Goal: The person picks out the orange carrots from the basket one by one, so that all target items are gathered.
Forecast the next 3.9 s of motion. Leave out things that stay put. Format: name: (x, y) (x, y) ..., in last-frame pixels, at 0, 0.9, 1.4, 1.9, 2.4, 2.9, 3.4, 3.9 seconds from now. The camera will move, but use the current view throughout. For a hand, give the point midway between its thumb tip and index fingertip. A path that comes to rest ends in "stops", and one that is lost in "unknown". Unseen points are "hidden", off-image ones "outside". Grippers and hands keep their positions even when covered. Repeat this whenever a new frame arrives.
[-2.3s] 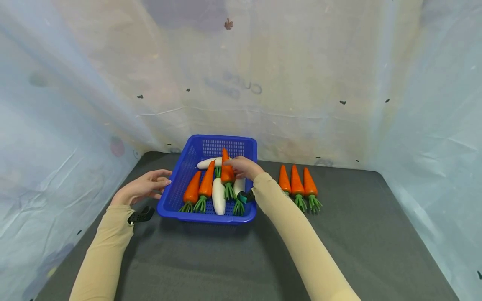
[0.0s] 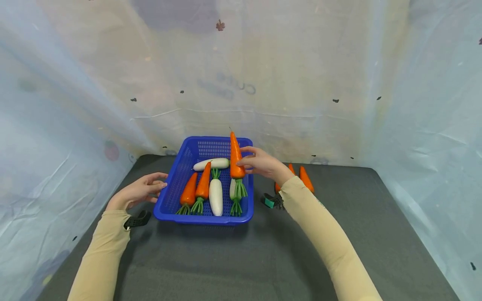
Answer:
orange toy carrot: (236, 161) (275, 158) (307, 167) (329, 175) (327, 186) (323, 185) stops
right hand: (235, 156) (275, 154) (309, 163) (331, 173) (329, 183) (324, 183) stops

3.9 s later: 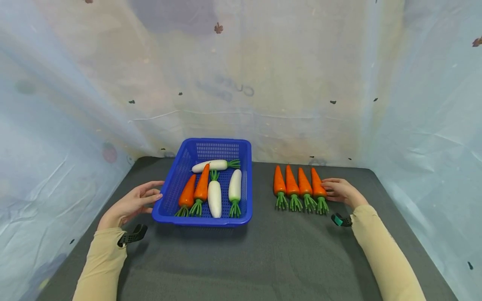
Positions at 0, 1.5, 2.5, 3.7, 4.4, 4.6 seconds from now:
right hand: (321, 183) (242, 151) (203, 175) (197, 178) (191, 190) (191, 192)

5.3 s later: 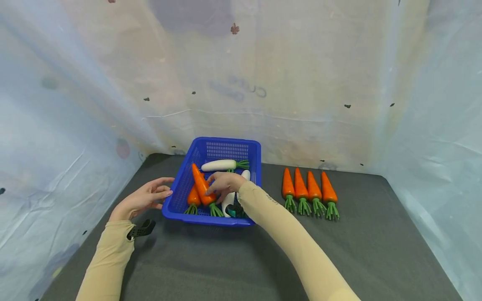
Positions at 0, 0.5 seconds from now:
orange toy carrot: (203, 187) (216, 171)
right hand: (202, 191) (213, 175)

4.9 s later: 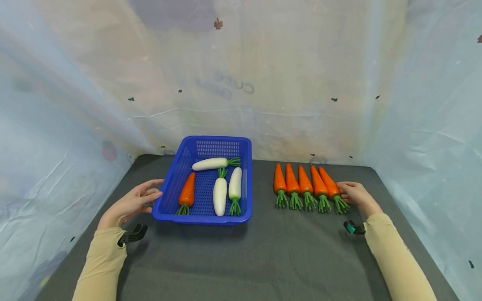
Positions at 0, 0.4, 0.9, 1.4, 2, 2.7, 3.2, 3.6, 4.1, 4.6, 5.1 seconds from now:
right hand: (336, 184) (339, 177) (310, 151) (271, 146) (226, 158) (196, 175) (190, 180) (185, 186) (185, 183) (185, 184) (183, 187)

